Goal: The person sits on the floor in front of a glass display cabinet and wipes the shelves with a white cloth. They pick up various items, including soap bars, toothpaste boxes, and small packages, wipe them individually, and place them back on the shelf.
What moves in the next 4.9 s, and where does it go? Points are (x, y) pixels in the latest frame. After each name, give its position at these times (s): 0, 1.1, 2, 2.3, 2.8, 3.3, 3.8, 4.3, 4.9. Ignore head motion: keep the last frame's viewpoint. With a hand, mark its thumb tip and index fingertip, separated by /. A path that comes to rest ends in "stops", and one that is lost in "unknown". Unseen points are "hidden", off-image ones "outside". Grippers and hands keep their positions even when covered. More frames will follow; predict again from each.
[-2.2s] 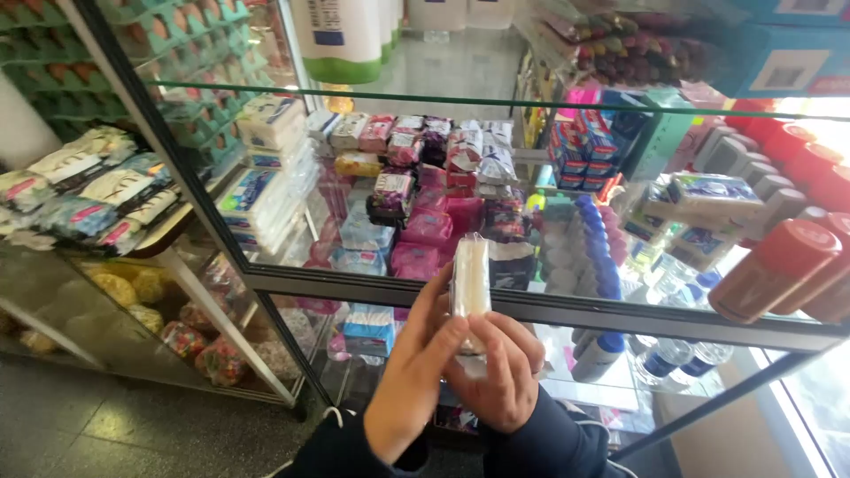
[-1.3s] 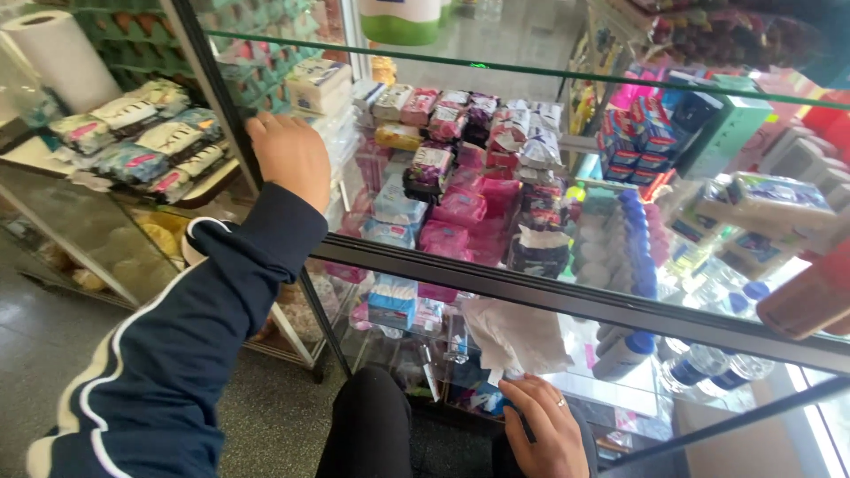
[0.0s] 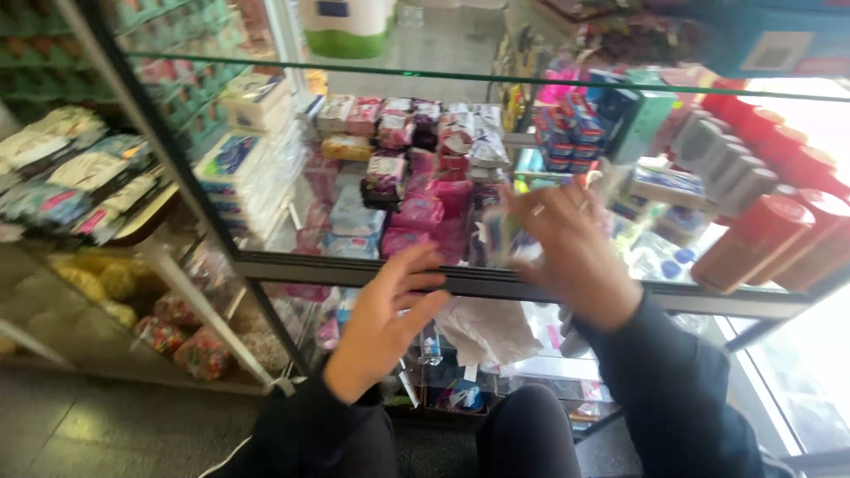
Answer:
white soap bar with blue-green label: (531, 223) (456, 280) (264, 162) (220, 135) (220, 135) (220, 135) hidden hidden hidden
white soap bar with blue-green label: (667, 187) (667, 187) (667, 187) (667, 187) (624, 169) (448, 265) hidden hidden (214, 112)
white soap bar with blue-green label: hidden hidden hidden hidden hidden (634, 192) (634, 192) (634, 192) (653, 189)
left hand: (443, 297)/(431, 246) (436, 307)/(446, 259) (244, 120)/(242, 124) (404, 291)/(405, 250) (401, 348)/(410, 316) (414, 282)/(424, 226) (228, 114)/(214, 137) (248, 120)/(240, 118) (405, 358)/(425, 331)
right hand: (519, 270)/(504, 201) (477, 311)/(480, 291) (515, 360)/(500, 356) (570, 247)/(596, 203) (631, 194)/(632, 158) (468, 306)/(449, 278) (526, 278)/(531, 256) (525, 277)/(524, 258) (590, 207)/(627, 171)

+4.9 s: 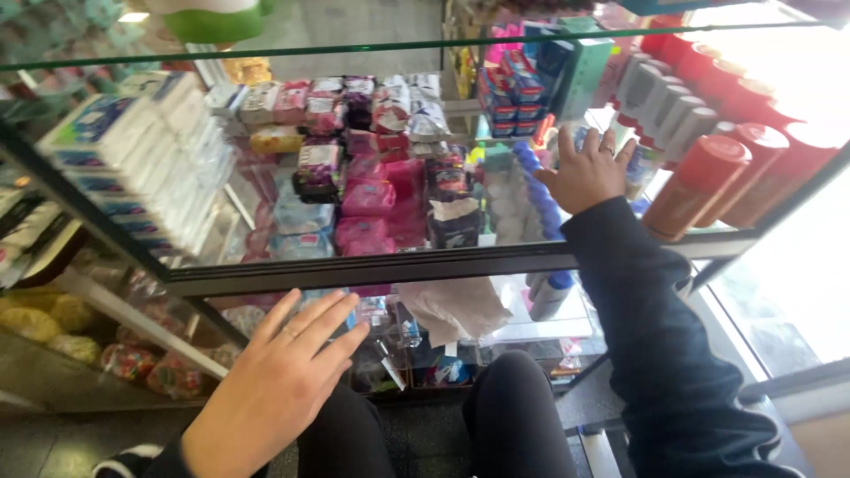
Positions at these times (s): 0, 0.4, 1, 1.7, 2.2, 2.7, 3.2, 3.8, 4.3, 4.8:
white soap bar with blue-green label: (591, 143) (496, 189) (499, 195) (384, 163) (271, 123) (192, 94) (172, 87) (159, 95) stops
cream Ala soap bar: (159, 90) (159, 90) (195, 140) (248, 214) (239, 234) (238, 231) (241, 230) (248, 231) (238, 234) (238, 221)
left hand: (347, 359)/(365, 328) (298, 273)/(295, 269) (147, 71)/(153, 68) (263, 237)/(212, 205) (246, 255)/(203, 227) (245, 254)/(203, 226) (254, 251)/(206, 226) (260, 249)/(209, 221) (265, 255)/(203, 230) (253, 241)/(205, 216)
right hand: (533, 170)/(565, 128) (477, 223)/(490, 196) (491, 218)/(515, 178) (394, 199)/(407, 129) (234, 66)/(239, 47) (192, 58)/(196, 75) (192, 95)/(184, 87) (191, 113)/(207, 92) (465, 148)/(475, 127) (570, 190)/(575, 167)

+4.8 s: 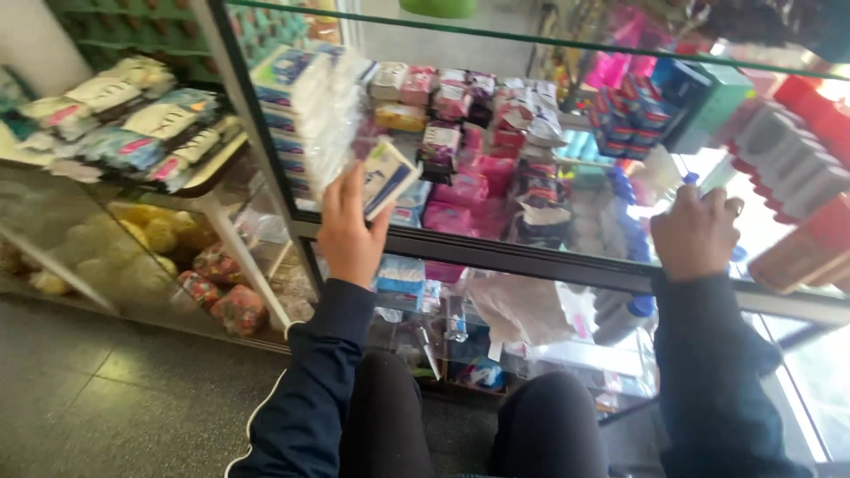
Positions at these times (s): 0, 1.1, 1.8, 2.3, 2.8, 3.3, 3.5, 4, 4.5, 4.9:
white soap bar with blue-green label: hidden (537, 268) (558, 278) (552, 305) hidden hidden hidden (336, 47) hidden hidden
cream Ala soap bar: (385, 178) (388, 189) (388, 189) (388, 189) (388, 189) (388, 189) (388, 189) (403, 193) hidden hidden
left hand: (390, 198)/(361, 167) (564, 304)/(539, 236) (534, 303)/(556, 253) (528, 282)/(564, 263) (350, 18)/(344, 9) (303, 20)/(318, 41) (332, 36)/(351, 64) (417, 158)/(392, 154) (382, 68)/(391, 32) (291, 36)/(292, 22)
right hand: (677, 221)/(686, 200) (575, 321)/(572, 273) (584, 310)/(566, 267) (570, 318)/(554, 278) unknown

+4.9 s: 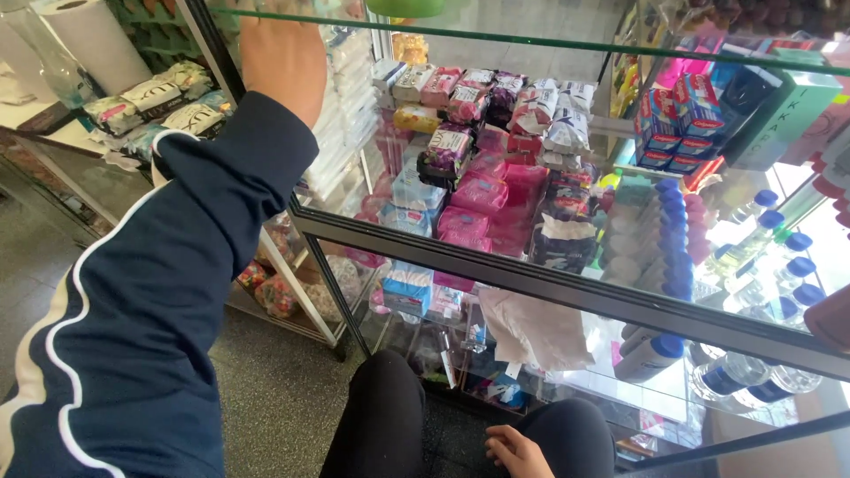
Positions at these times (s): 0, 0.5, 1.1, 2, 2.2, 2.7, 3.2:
left hand: (292, 34)/(295, 21) (314, 55)/(316, 27) (343, 119)/(333, 46) (319, 176)/(344, 150) (353, 224)/(377, 182) (428, 419)/(439, 409) (322, 370)/(338, 391)

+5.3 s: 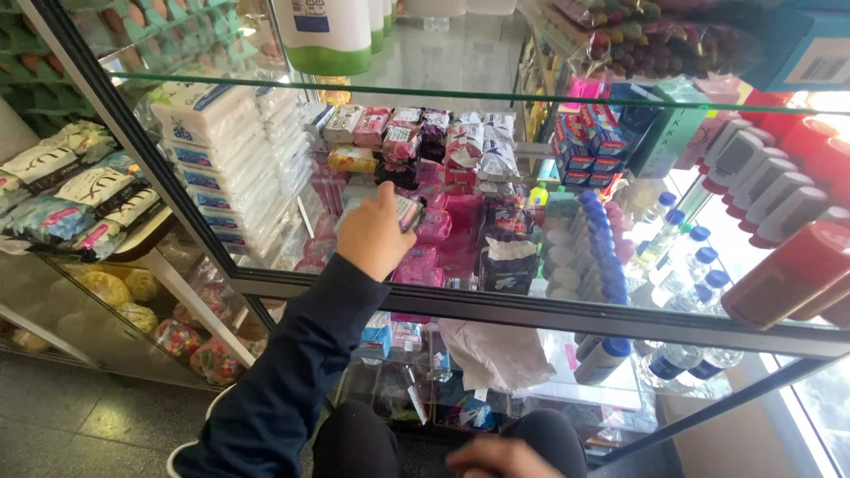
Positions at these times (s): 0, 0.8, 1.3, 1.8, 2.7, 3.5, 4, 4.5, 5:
purple and black soap pack: (406, 212) (418, 204) (425, 178) (425, 176) (434, 148) (432, 156) stops
left hand: (411, 237)/(390, 192) (395, 240)/(427, 206) (418, 206)/(441, 183) (412, 208)/(432, 181) (432, 167)/(453, 134) (420, 166)/(395, 121) (418, 166)/(392, 119) (470, 170)/(467, 135) (459, 166)/(467, 140)
right hand: (461, 475)/(443, 461) (461, 181)/(445, 167) (471, 180)/(455, 169) (479, 179)/(463, 170) (475, 183)/(462, 115) (454, 178)/(467, 134) (484, 150)/(494, 127) (510, 159)/(524, 156) (486, 143)/(486, 154)

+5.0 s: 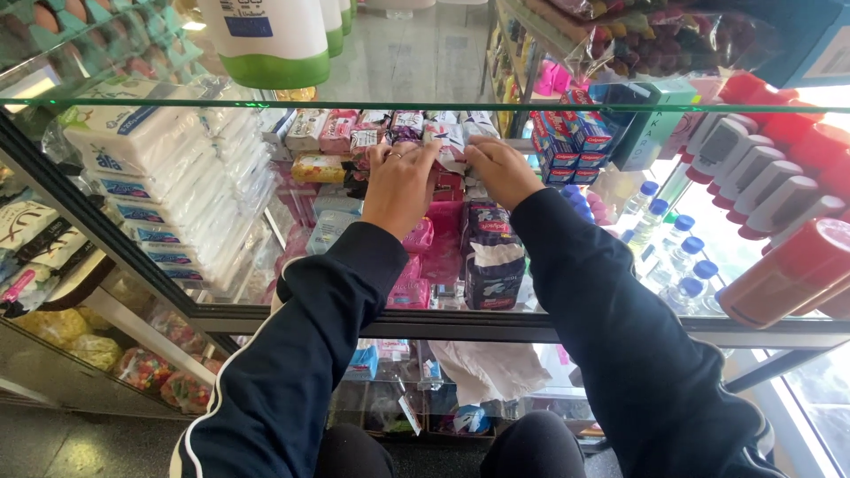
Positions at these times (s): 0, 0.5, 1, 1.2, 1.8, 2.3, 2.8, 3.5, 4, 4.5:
bunch of Lux soap multipacks: (33, 262) (33, 262) (33, 262) (33, 262) (7, 244) (21, 245) outside (15, 254) outside (338, 295)
left hand: (436, 173)/(442, 146) (433, 173)/(435, 144) outside outside (69, 295)/outside (13, 317)/(12, 251) outside (71, 299)/(24, 256) outside (336, 357)/(359, 344)
right hand: (463, 147)/(463, 159) (482, 141)/(484, 139) (491, 133)/(495, 134) (490, 131)/(497, 138) (482, 139)/(490, 143) (480, 146)/(487, 147) (479, 147)/(485, 146) (479, 254)/(468, 251) outside (383, 294)/(365, 269)

